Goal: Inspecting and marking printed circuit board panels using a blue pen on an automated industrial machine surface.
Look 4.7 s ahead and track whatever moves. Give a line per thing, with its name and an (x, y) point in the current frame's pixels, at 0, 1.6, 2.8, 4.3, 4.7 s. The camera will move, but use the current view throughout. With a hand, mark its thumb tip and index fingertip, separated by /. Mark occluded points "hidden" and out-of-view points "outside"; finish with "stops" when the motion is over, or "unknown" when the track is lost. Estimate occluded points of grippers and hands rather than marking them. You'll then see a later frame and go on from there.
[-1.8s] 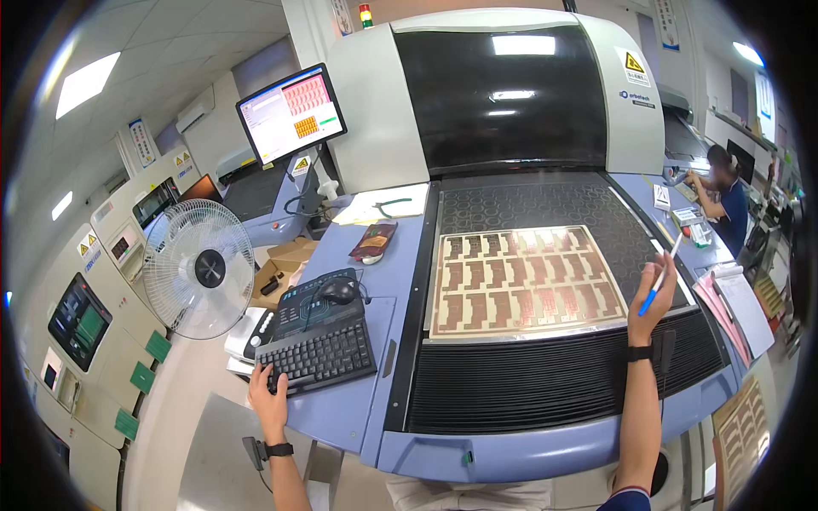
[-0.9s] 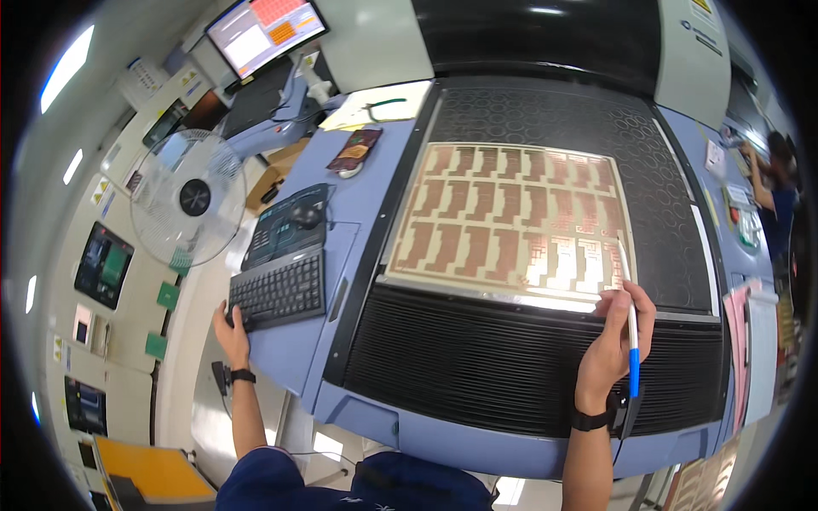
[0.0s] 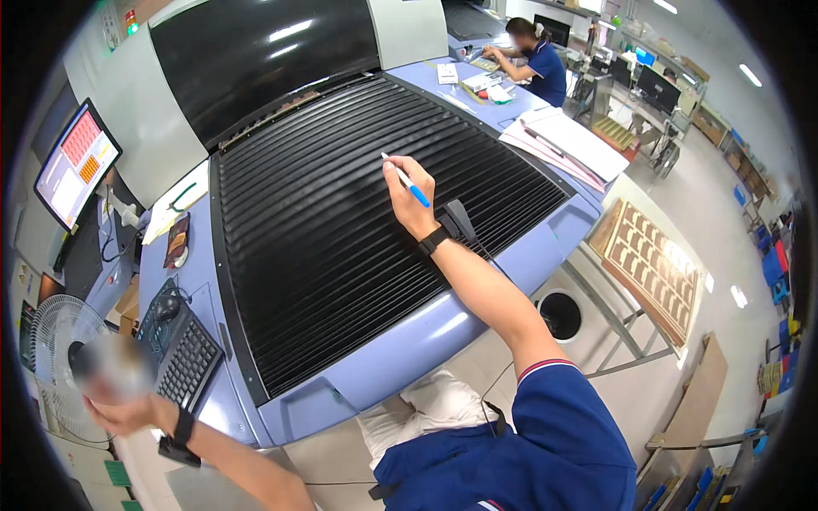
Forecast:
white pen with blue cap: (406, 180) (564, 82) (312, 341) (256, 349) (226, 283)
left hand: (92, 396)/(86, 382) (150, 317)/(145, 298) (372, 332)/(360, 296) (366, 342)/(343, 282) (365, 332)/(348, 269)
right hand: (389, 163)/(389, 156) (531, 46)/(508, 32) (328, 365)/(279, 348) (250, 367)/(239, 338) (190, 298)/(181, 265)

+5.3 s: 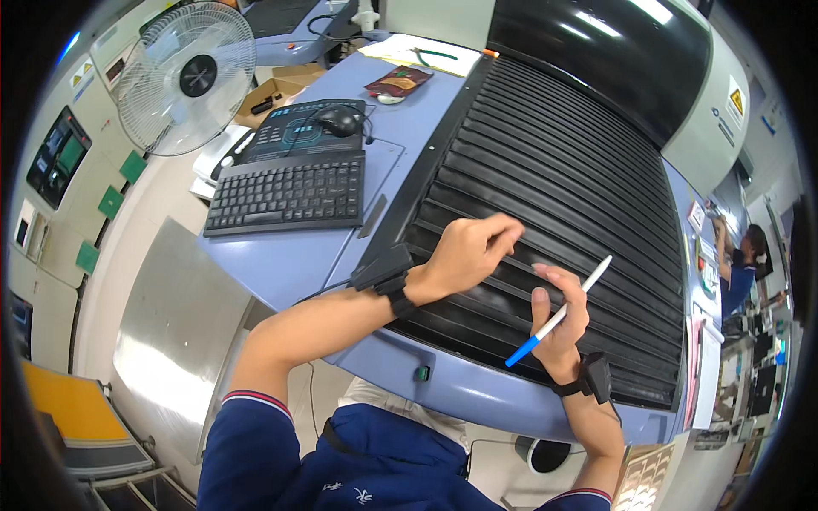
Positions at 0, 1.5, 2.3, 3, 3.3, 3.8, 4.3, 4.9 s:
white pen with blue cap: (560, 313) (464, 322) (593, 291) (590, 274) (601, 301) (597, 396) (569, 415) (599, 401)
copper-patterned circuit board panel: hidden hidden (548, 125) (548, 125) (541, 184) (391, 263) (377, 262) (395, 260)
left hand: (516, 234)/(518, 228) (422, 100)/(461, 107) (454, 216)/(444, 191) (450, 202)/(440, 183) (443, 226)/(412, 177) (277, 331)/(267, 287) (255, 325)/(241, 278) (260, 326)/(247, 279)
right hand: (537, 286)/(548, 274) (433, 314)/(439, 295) (577, 270)/(588, 246) (570, 279)/(585, 247) (582, 288)/(599, 268) (574, 374)/(570, 366) (543, 387)/(545, 381) (572, 379)/(571, 377)

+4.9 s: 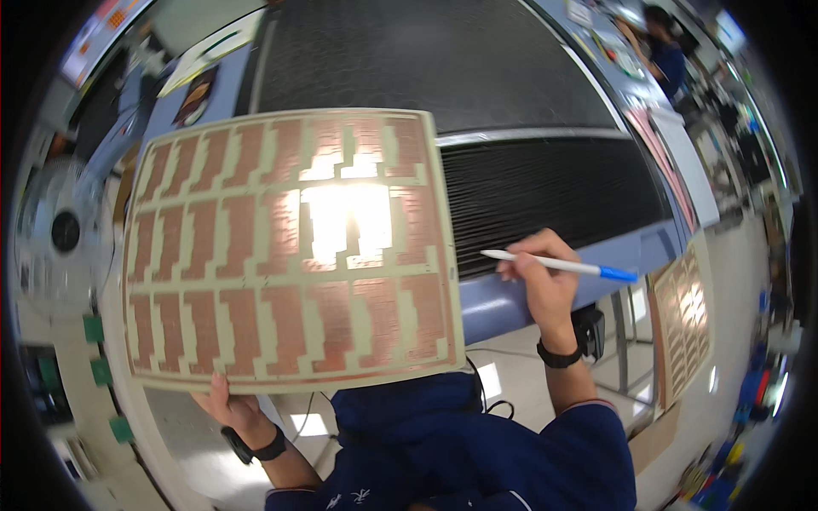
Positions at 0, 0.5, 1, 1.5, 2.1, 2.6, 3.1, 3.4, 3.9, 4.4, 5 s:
white pen with blue cap: (560, 264) (585, 250) (662, 315) (646, 341) (668, 383) (684, 431) (607, 322) (612, 289) (694, 208) (550, 42) (495, 319)
copper-patterned circuit board panel: (281, 243) (179, 463) (236, 437) hidden hidden hidden hidden hidden (224, 442) stops
copper-patterned circuit board panel: (681, 322) (681, 322) (681, 322) (681, 322) (714, 335) hidden (715, 100) (688, 37) outside (334, 152) (265, 212)
left hand: (210, 381)/(182, 351) (260, 496)/(256, 491) (272, 445)/(266, 443) (176, 395)/(174, 383) (181, 329)/(180, 315) (192, 314)/(189, 303) (194, 319)/(185, 307) (203, 310)/(197, 300) (213, 323)/(205, 309) (258, 317)/(269, 249) (330, 282)/(336, 253)
right hand: (511, 256)/(508, 254) (555, 230)/(549, 226) (668, 277)/(667, 261) (643, 337)/(656, 337) (670, 368)/(672, 367) (710, 381)/(727, 370) (616, 245)/(612, 213) (613, 216)/(603, 202) (673, 124)/(657, 104) (485, 40)/(483, 55) (461, 292)/(422, 225)

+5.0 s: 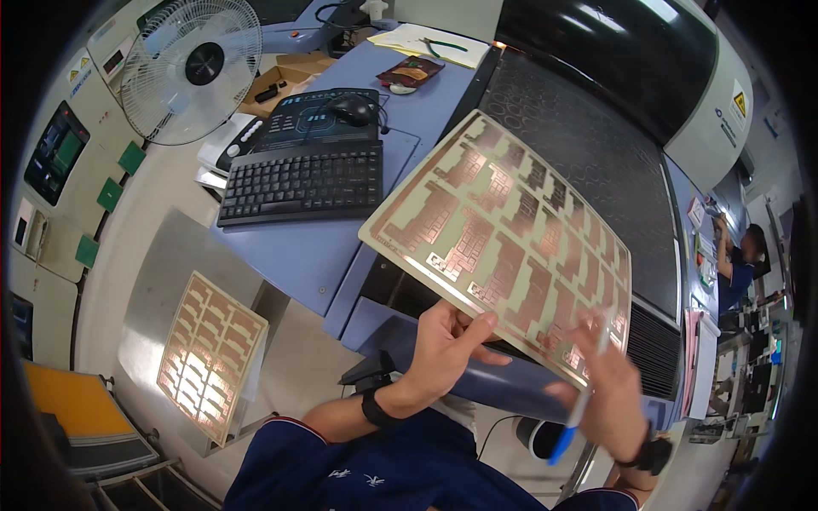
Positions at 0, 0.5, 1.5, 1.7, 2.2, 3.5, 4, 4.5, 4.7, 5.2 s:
white pen with blue cap: (582, 396) (610, 279) (565, 281) (561, 281) (564, 278) (554, 314) stops
copper-patterned circuit board panel: (511, 243) (587, 198) (561, 191) (563, 188) (562, 190) hidden hidden hidden hidden hidden
left hand: (493, 315)/(497, 296) (314, 252)/(311, 224) (362, 221)/(356, 184) (362, 226)/(356, 191) (336, 170)/(322, 148) (522, 273)/(516, 272) stops
right hand: (564, 371)/(579, 318) (602, 260)/(600, 239) (540, 273)/(552, 241) (538, 276)/(551, 247) (548, 271)/(558, 244) (535, 284)/(534, 264) stops

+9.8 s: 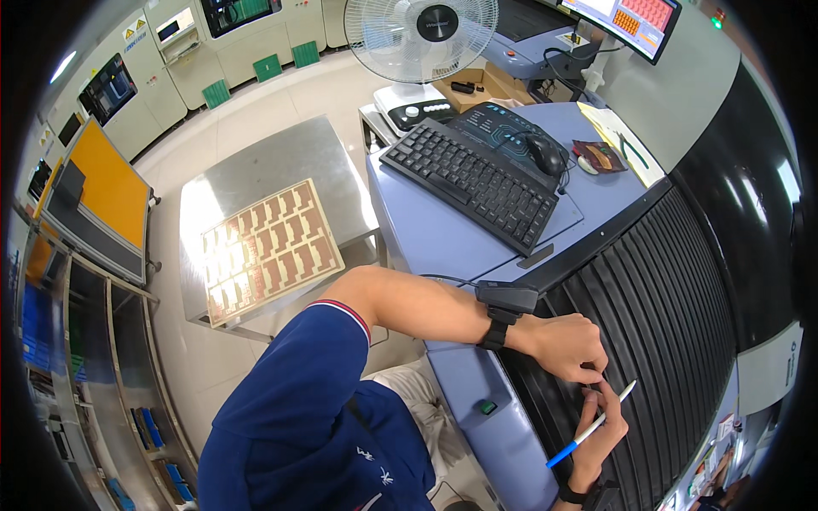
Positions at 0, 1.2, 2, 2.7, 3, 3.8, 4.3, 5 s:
white pen with blue cap: (593, 427) (652, 425) (630, 441) (575, 491) (561, 493) (565, 504) outside hidden
copper-patterned circuit board panel: (270, 250) (270, 250) (270, 250) (475, 270) (469, 270) (470, 268) (212, 199) (263, 253)
copper-patterned circuit board panel: hidden (652, 308) (654, 321) outside hidden hidden hidden hidden
left hand: (593, 379)/(585, 373) (597, 348)/(616, 293) (601, 347)/(607, 278) (393, 290)/(404, 244) (384, 285)/(396, 242) (355, 274)/(364, 228) (197, 286)/(205, 277) (246, 296)/(257, 302)
right hand: (593, 393)/(600, 380) (657, 397)/(667, 385) (635, 408)/(661, 405) (565, 459)/(561, 456) (559, 456)/(558, 455) (561, 469)/(558, 468) (580, 490)/(572, 486) outside

